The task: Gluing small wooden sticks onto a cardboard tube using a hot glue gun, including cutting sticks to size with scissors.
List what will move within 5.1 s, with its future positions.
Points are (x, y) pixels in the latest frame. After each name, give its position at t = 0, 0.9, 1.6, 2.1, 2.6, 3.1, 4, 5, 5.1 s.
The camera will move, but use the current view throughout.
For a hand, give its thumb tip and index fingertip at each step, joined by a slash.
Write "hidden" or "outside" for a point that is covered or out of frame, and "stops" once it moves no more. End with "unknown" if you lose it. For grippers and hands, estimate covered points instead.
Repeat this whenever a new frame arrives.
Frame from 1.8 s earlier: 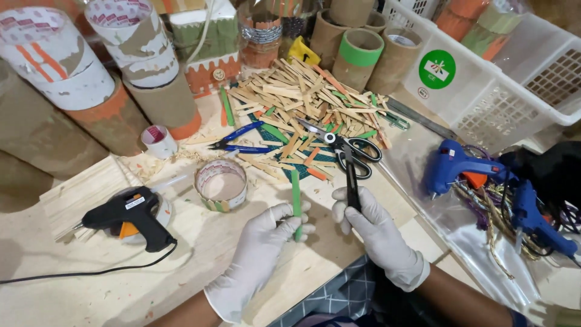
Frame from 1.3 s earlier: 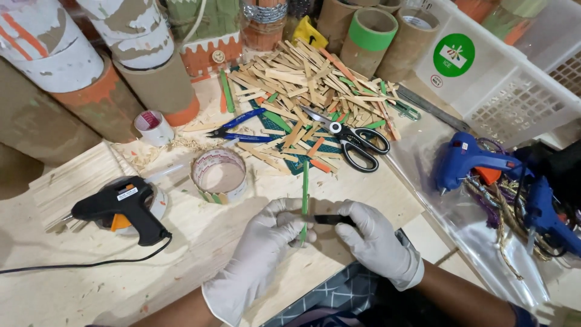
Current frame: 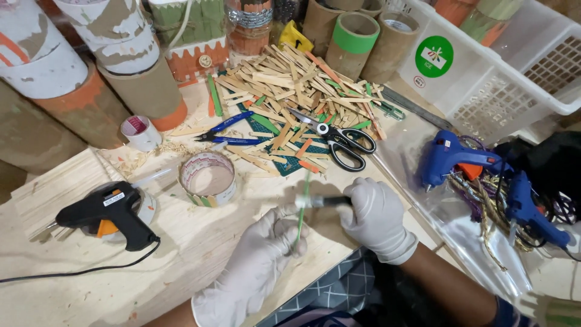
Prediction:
green wooden craft stick: (302, 213) (304, 222) (320, 251) (314, 221) (313, 202) (303, 218) (273, 219) (270, 212) (268, 209)
black and yellow utility knife: (338, 201) (330, 224) (365, 169) (364, 180) (373, 181) (356, 199) (342, 193) (385, 156) (385, 156)
left hand: (299, 237)/(299, 218) (301, 238)/(304, 234) (314, 264)/(319, 265) (301, 241)/(304, 235) (255, 200)/(283, 193) (297, 228)/(301, 219) (265, 213)/(278, 217) (269, 206)/(275, 210) (268, 205)/(274, 207)
right hand: (349, 192)/(355, 185) (329, 230)/(317, 220) (359, 175)/(364, 177) (355, 186)/(341, 191) (352, 185)/(364, 203) (337, 203)/(353, 220) (346, 197)/(341, 221) (353, 153)/(366, 135) (343, 157)/(354, 137)

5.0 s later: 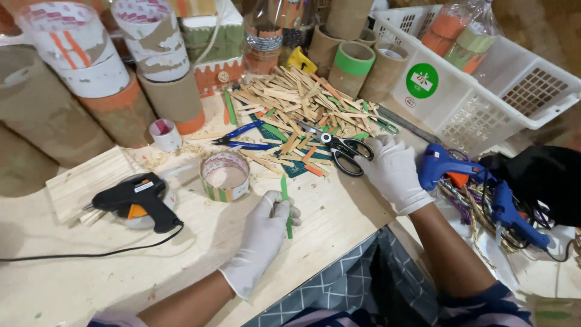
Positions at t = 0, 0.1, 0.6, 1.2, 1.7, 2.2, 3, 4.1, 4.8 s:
green wooden craft stick: (287, 207) (285, 204) (282, 195) (278, 195) (281, 205) (283, 207) (286, 213) (286, 215) (283, 202)
black and white scissors: (332, 143) (332, 142) (346, 136) (306, 198) (300, 203) (301, 204) (308, 208) (312, 214) (334, 166)
left hand: (286, 202)/(291, 205) (285, 200)/(291, 202) (281, 199)/(288, 198) (279, 202)/(285, 200) (284, 204)/(291, 206) (285, 205)/(294, 209) (289, 210)/(300, 215) (287, 210)/(291, 197) (281, 198)/(281, 197)
right hand: (359, 160)/(371, 144) (350, 164)/(360, 146) (363, 162)/(373, 149) (310, 227)/(313, 224) (316, 236)/(310, 236) (309, 235)/(312, 233) (314, 239)/(296, 222) (308, 232)/(319, 230) (310, 206)/(312, 197)

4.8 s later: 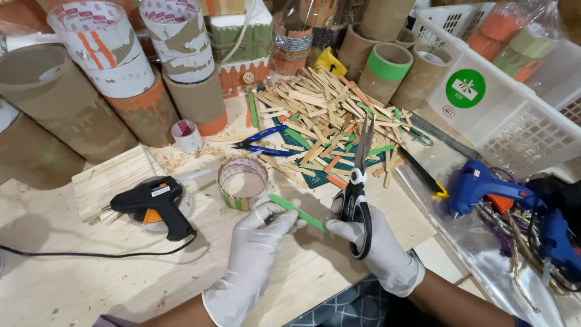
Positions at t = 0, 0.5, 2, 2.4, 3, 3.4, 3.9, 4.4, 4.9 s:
green wooden craft stick: (299, 213) (301, 216) (303, 231) (303, 232) (305, 234) (288, 206) (294, 214) (302, 248) (304, 248)
black and white scissors: (357, 182) (374, 176) (323, 237) (322, 238) (322, 234) (330, 228) (320, 241) (323, 247) (323, 248)
left hand: (296, 210)/(297, 208) (300, 219)/(297, 213) (305, 226)/(299, 209) (305, 226)/(301, 211) (307, 228)/(303, 212) (293, 216)/(296, 210) (293, 215)/(296, 225) (309, 229)/(309, 223) (305, 232)/(301, 230)
right hand: (327, 221)/(331, 210) (337, 212)/(344, 203) (323, 267)/(322, 263) (323, 265)/(322, 262) (323, 265)/(323, 264) (336, 263)/(322, 259) (323, 276)/(315, 265) (332, 283)/(309, 273) (330, 287)/(311, 279)

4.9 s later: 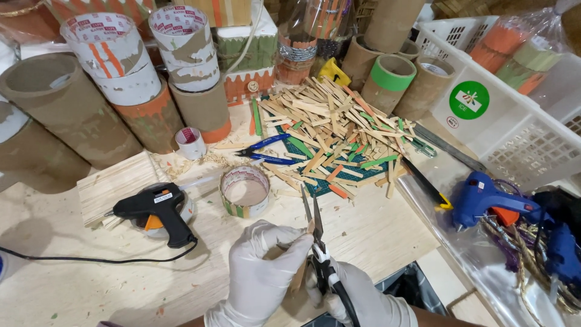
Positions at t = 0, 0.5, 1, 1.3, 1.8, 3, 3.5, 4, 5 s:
green wooden craft stick: (303, 255) (307, 257) (307, 257) (307, 256) (303, 252) (329, 243) (348, 224) (355, 215) (346, 219)
black and white scissors: (322, 256) (324, 258) (324, 257) (324, 255) (322, 252) (374, 198) (415, 192) (432, 199) (416, 195)
left hand: (305, 239)/(301, 237) (308, 242)/(306, 240) (310, 241)/(307, 236) (310, 242)/(307, 235) (306, 237)/(305, 234) (313, 266)/(328, 261) (313, 241)/(318, 233) (305, 228)/(307, 224) (310, 235)/(311, 236)
right hand: (329, 295)/(310, 288) (334, 297)/(321, 301) (327, 293)/(321, 287) (325, 287)/(322, 285) (320, 283)/(333, 283) (341, 236)/(339, 227) (357, 213)/(374, 212) (365, 211)/(381, 213) (358, 215)/(375, 212)

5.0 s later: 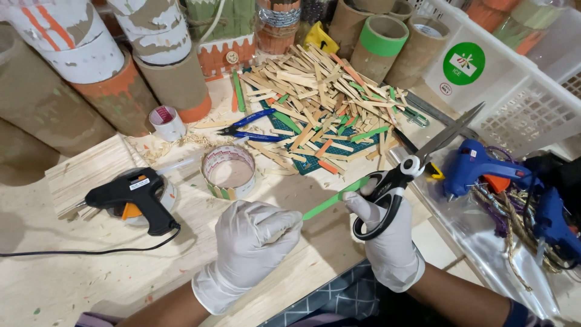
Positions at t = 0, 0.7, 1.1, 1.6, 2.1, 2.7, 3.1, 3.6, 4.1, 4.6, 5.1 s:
green wooden craft stick: (334, 200) (329, 199) (291, 176) (291, 176) (289, 183) (287, 191) (294, 217) (297, 228) (294, 230) (306, 227) (306, 230)
black and white scissors: (407, 171) (390, 165) (334, 171) (308, 216) (306, 220) (304, 227) (314, 246) (315, 256) (311, 256) (321, 256) (319, 259)
left hand: (296, 219)/(298, 219) (288, 205)/(298, 199) (279, 199)/(282, 184) (273, 196)/(275, 184) (276, 202)/(278, 193) (277, 205)/(277, 199) (286, 225)/(290, 219) (287, 238)/(291, 238) (287, 237)/(283, 241) (300, 238)/(300, 237) (304, 244)/(301, 255)
right hand: (346, 195)/(365, 191) (340, 195)/(353, 191) (333, 207)/(332, 212) (323, 257)/(325, 247) (312, 247)/(322, 246) (322, 250)/(331, 256) (326, 266)/(344, 282) (330, 275)/(343, 289) (324, 274)/(346, 294) (330, 276)/(347, 290) (336, 277)/(349, 298)

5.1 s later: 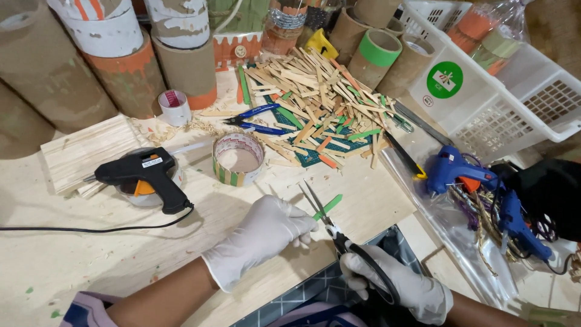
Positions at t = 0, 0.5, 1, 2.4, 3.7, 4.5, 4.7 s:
green wooden craft stick: (319, 214) (301, 202) (301, 200) (299, 207) (236, 224) (18, 143) outside
black and white scissors: (337, 236) (328, 221) (359, 209) (328, 223) (328, 137) stops
left hand: (316, 227)/(314, 236) (300, 209)/(303, 217) (293, 203)/(296, 207) (290, 209)/(287, 213) (219, 218)/(233, 227) (21, 171)/(16, 157) outside
right hand: (345, 257)/(354, 277) (332, 246)/(358, 260) (379, 218)/(359, 244) (346, 230)/(344, 203) (250, 207)/(255, 206) (127, 196)/(180, 187) (133, 197)/(183, 192)

